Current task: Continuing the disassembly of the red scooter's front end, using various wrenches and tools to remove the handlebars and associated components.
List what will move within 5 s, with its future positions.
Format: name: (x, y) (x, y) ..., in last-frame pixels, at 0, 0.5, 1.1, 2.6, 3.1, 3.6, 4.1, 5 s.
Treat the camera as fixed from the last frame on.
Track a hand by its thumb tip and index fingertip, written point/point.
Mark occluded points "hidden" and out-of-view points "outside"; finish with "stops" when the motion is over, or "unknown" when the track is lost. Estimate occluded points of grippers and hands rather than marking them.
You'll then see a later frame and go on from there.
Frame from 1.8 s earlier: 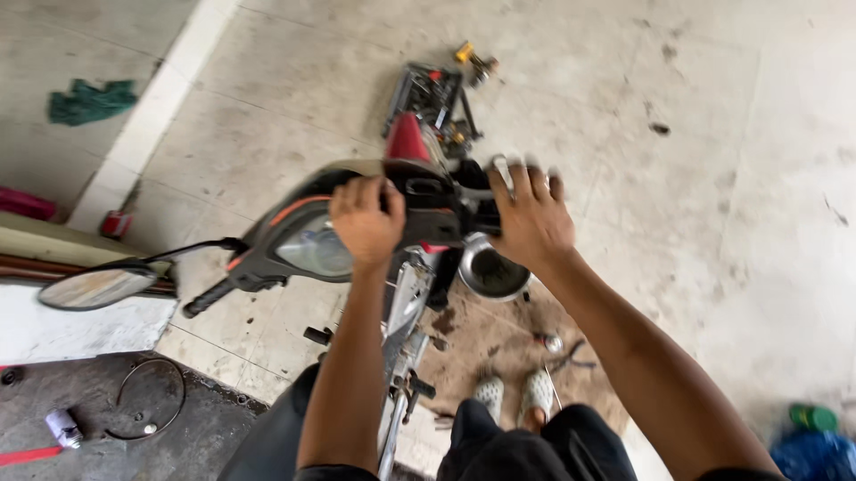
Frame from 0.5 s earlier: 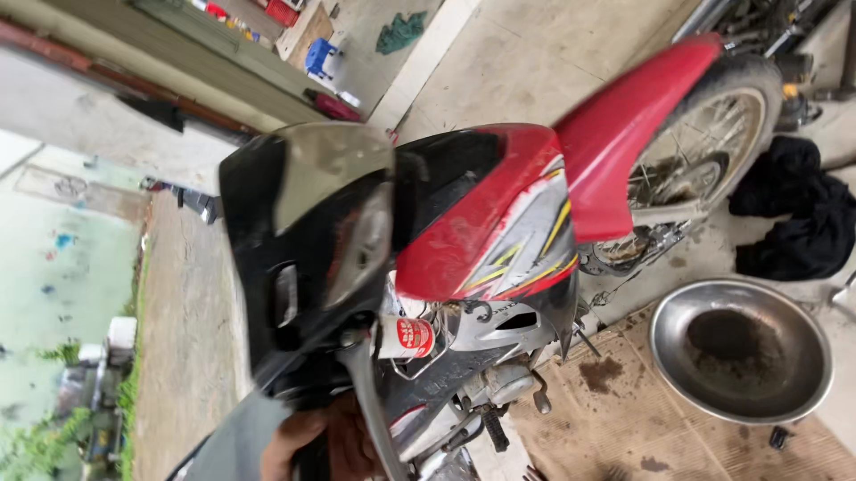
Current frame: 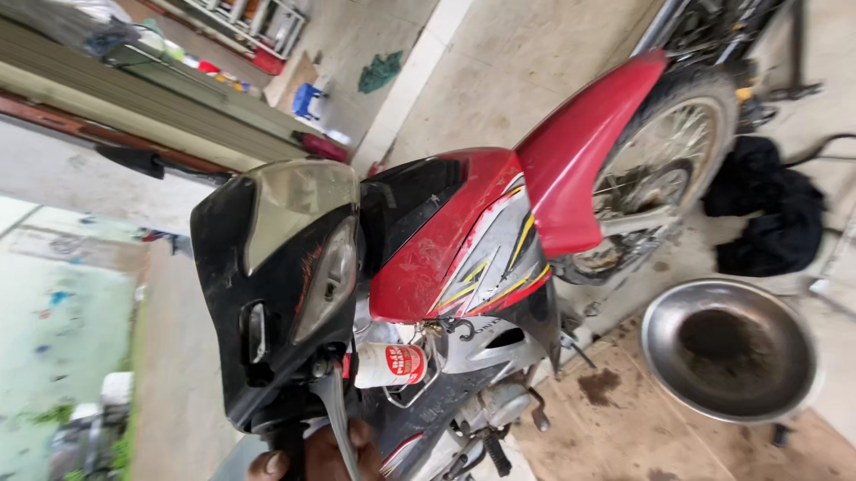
black scooter handlebar assembly: (281, 287) (261, 273) (262, 275) (241, 276) (257, 269) stops
silver brake lever: (336, 421) (380, 431) (391, 453) (366, 456) (360, 458) (360, 457) (357, 468) (365, 454)
left hand: (289, 458)/(389, 407) (339, 436)/(412, 429) (352, 442)/(405, 444) (324, 451)/(391, 454) (342, 444)/(375, 467) (333, 440)/outside (346, 440)/(369, 479) (337, 457)/(388, 459)

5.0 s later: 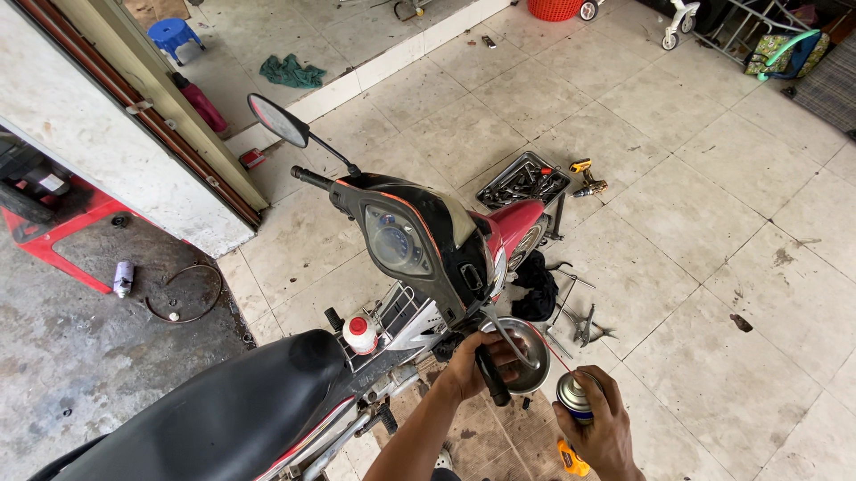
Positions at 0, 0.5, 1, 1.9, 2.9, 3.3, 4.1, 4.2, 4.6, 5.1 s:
blue and yellow spray can with red straw: (576, 398) (570, 396) (570, 402) (582, 412) stops
right hand: (558, 412)/(578, 381) (553, 410)/(573, 380) (552, 413)/(573, 381) (566, 421)/(589, 390) (572, 425)/(596, 394) stops

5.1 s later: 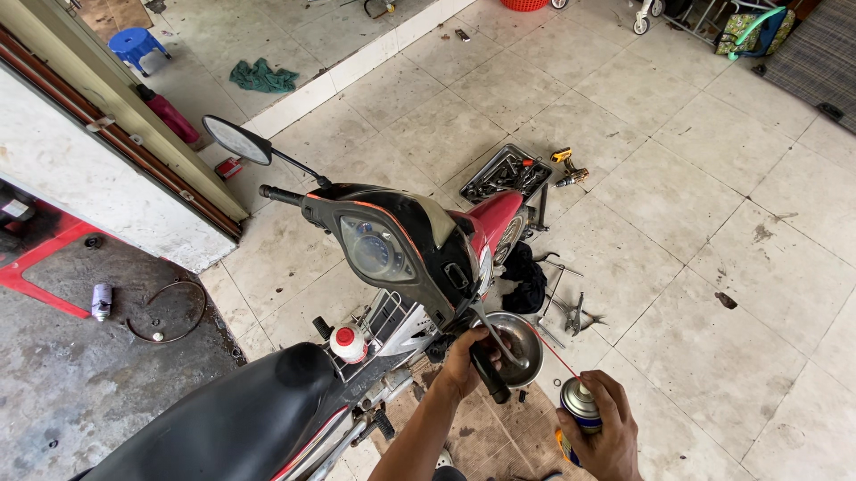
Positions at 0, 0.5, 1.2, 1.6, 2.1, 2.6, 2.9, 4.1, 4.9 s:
blue and yellow spray can with red straw: (579, 408) (576, 406) (573, 406) (572, 407) (566, 405) (473, 412) (473, 397) (453, 214) (446, 218)
left hand: (487, 339)/(500, 343) (486, 341)/(504, 341) (484, 341)/(497, 337) (487, 340)/(498, 336) (479, 332)/(467, 346) (494, 451)/(490, 411) (495, 433)/(490, 393) (481, 240)/(435, 206) (476, 239)/(434, 227)
right hand: (563, 418)/(585, 383) (561, 416)/(581, 383) (557, 416)/(577, 383) (556, 418)/(575, 385) (548, 418)/(568, 384) (513, 376)/(509, 350) (488, 382)/(503, 342) (487, 344)/(512, 316) (527, 361)/(523, 363)

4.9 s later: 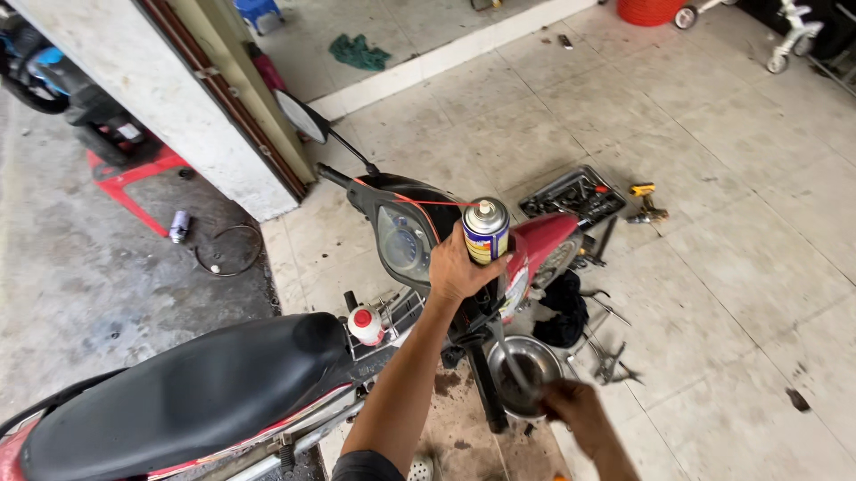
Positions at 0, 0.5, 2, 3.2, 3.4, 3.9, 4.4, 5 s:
blue and yellow spray can with red straw: (486, 232) (484, 232) (484, 236) (496, 246) (511, 247) (607, 340) (610, 360) (649, 383)
silver brake lever: (510, 361) (510, 363) (499, 370) (504, 372) (504, 372) (498, 371) stops
left hand: (510, 262)/(471, 238) (509, 263)/(469, 236) (509, 267)/(469, 242) (512, 290)/(480, 247) (495, 295)/(469, 253) (488, 369)/(509, 378) (489, 368)/(505, 380) (482, 368)/(507, 383)
right hand: (535, 400)/(531, 400) (528, 402)/(519, 401) (529, 410)/(522, 404) (487, 280)/(530, 216) (490, 270)/(524, 220) (598, 345)/(649, 314) (603, 363)/(652, 333) (639, 386)/(693, 363)

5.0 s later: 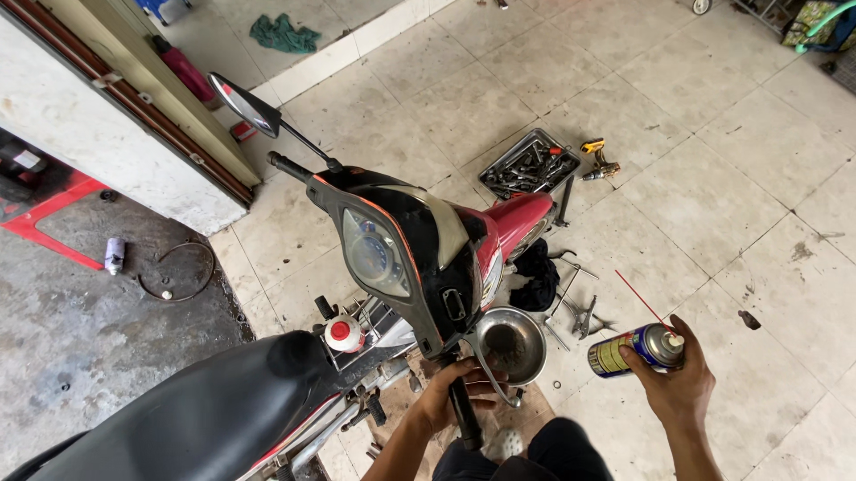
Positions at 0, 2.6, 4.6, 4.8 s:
black scooter handlebar assembly: (401, 259) hidden (302, 308) (350, 320)
silver brake lever: (490, 371) hidden (319, 412) (376, 400)
spoked scooter front wheel: (532, 238) (532, 238) (594, 265) (593, 266)
right hand: (627, 357)/(673, 325) (586, 265)/(584, 247) (496, 258)/(494, 243) (495, 257)/(491, 239)

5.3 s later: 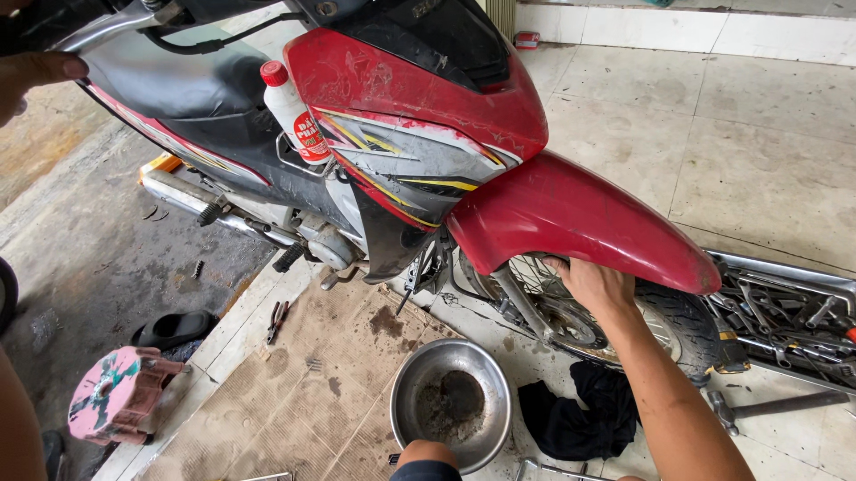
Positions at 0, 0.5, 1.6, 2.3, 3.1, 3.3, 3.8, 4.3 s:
black scooter handlebar assembly: (227, 8) (226, 15) (219, 13) (231, 17) outside outside outside outside
silver brake lever: (100, 32) (91, 52) (73, 75) (93, 51) (96, 43) (117, 51) (115, 57) (108, 40)
spoked scooter front wheel: (588, 314) (589, 312) (592, 324) (594, 334) (582, 322) (583, 316) (582, 307) (566, 308)
left hand: (140, 84)/(136, 64) (122, 69)/(130, 48) (106, 112)/(57, 8) (98, 79)/(76, 9) (68, 90)/(18, 11) (103, 93)/(22, 3) (114, 113)/(27, 10) (81, 73)/(44, 41)
right hand: (543, 263)/(568, 240) (550, 271)/(577, 264) (669, 386)/(712, 366) (548, 313)/(567, 280) (509, 268)/(521, 214) (518, 266)/(532, 219) (522, 271)/(542, 252) (518, 266)/(544, 257)

